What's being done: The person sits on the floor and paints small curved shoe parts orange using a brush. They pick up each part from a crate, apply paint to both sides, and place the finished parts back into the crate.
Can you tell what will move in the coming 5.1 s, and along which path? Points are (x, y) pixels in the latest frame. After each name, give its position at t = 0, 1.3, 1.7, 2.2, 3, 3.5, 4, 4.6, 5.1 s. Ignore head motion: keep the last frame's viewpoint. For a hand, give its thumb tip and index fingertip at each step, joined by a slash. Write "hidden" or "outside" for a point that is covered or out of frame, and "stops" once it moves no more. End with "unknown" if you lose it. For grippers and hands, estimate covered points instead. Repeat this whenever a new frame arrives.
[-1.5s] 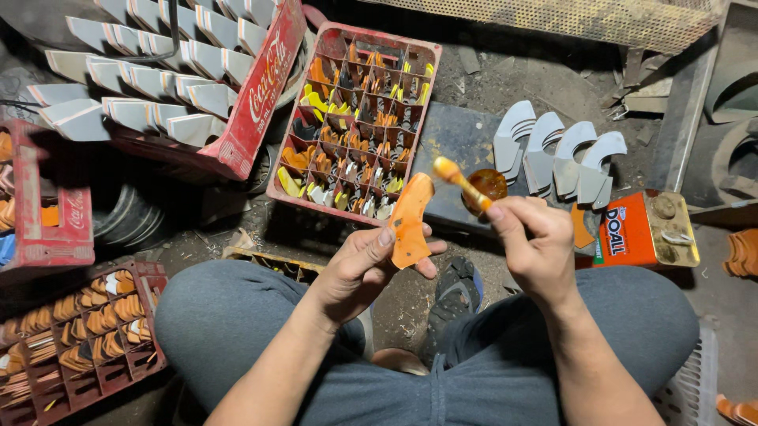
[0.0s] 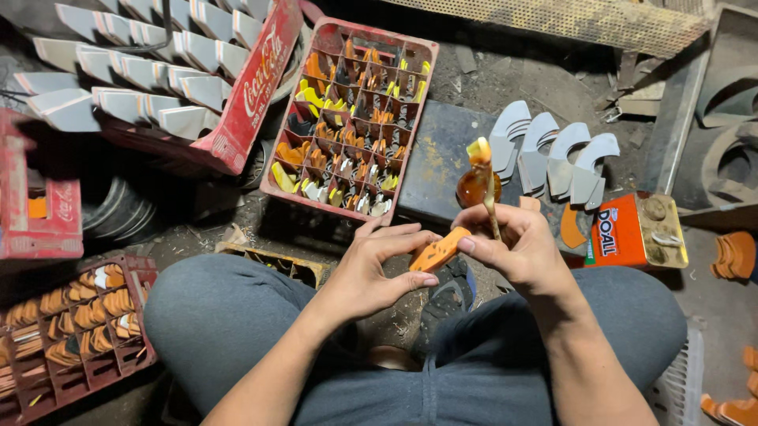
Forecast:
yellow-orange brush: (488, 189) outside outside (320, 4) (317, 2) (315, 4) outside outside (628, 187)
curved orange shoe part: (439, 251) (325, 21) hidden hidden hidden hidden hidden hidden hidden
left hand: (434, 287)/(436, 242) (403, 267)/(409, 255) (395, 274)/(401, 256) (390, 273)/(396, 250) (394, 270)/(401, 252) (396, 273)/(401, 255) (394, 266)/(399, 254) (408, 237)/(411, 239) (430, 289)/(442, 247)
right hand: (464, 244)/(460, 230) outside (321, 14)/(329, 21) (321, 30)/(322, 30) (321, 36)/(328, 31) (318, 45)/(333, 36) (319, 17)/(318, 20) (554, 29)/(548, 44) (612, 202)/(603, 202)

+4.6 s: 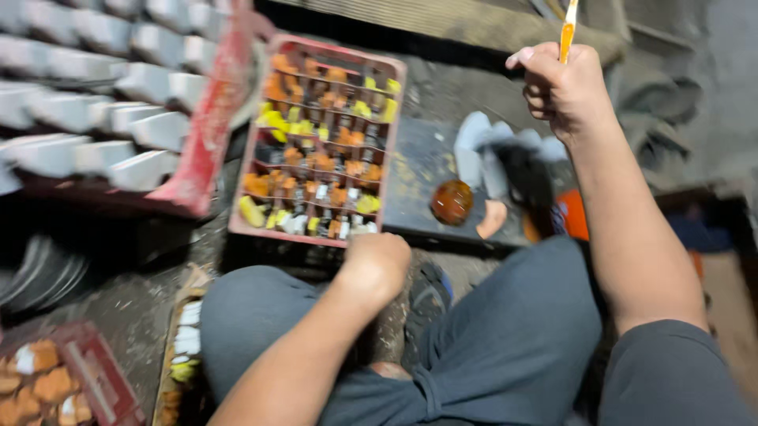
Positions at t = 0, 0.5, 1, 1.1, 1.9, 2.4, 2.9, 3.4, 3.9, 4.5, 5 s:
yellow-orange brush: (570, 24) (578, 190) (720, 210) outside outside (574, 242) (497, 244) (709, 268) outside outside (752, 320)
curved pale orange shoe part: (493, 219) (493, 219) (493, 219) (493, 219) (534, 226) (496, 284) (453, 289) (397, 255) (573, 273) (541, 298) (557, 216)
left hand: (393, 261)/(394, 261) (427, 314)/(432, 269) (485, 272)/(489, 254) (488, 253)/(490, 230) (522, 240)/(505, 219) (467, 305)/(466, 288) (456, 317)/(444, 288) (405, 269)/(406, 274) (564, 281)/(563, 275) (534, 288)/(531, 276) (534, 224)/(529, 229)
right hand: (524, 58)/(518, 72) (566, 205)/(558, 204) (663, 234)/(653, 226) outside (720, 321)/(703, 297) (542, 270)/(531, 245) (464, 280)/(465, 263) (649, 276)/(640, 268) outside outside (749, 348)/(696, 306)

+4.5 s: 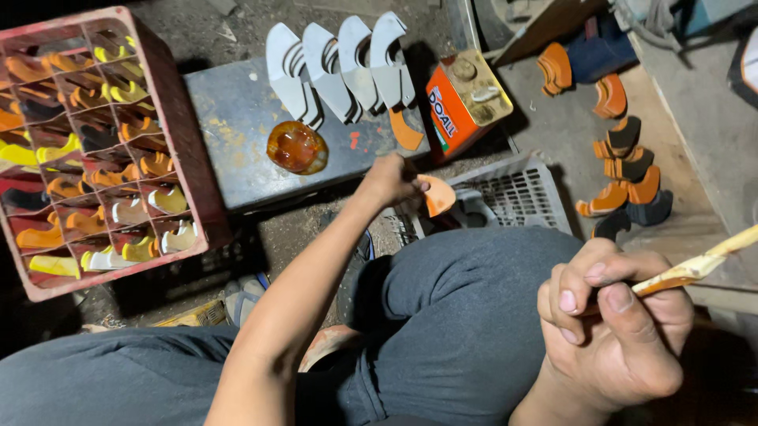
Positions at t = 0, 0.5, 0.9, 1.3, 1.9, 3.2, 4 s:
yellow-orange brush: (693, 269) (525, 156) (312, 130) (298, 136) (296, 128) (341, 57) (307, 142)
curved pale orange shoe part: (436, 195) (354, 112) (166, 216) (186, 227) (179, 223) (159, 212) (166, 214)
left hand: (424, 189)/(419, 177) (326, 136)/(334, 142) (141, 240)/(171, 232) (171, 246)/(183, 233) (174, 250)/(177, 237) (171, 253)/(162, 235) (184, 254)/(166, 243)
right hand: (626, 299)/(601, 279) (527, 194)/(473, 166) (336, 136)/(330, 121) (330, 146)/(319, 135) (332, 138)/(319, 130) (377, 114)/(362, 97) (331, 157)/(323, 143)

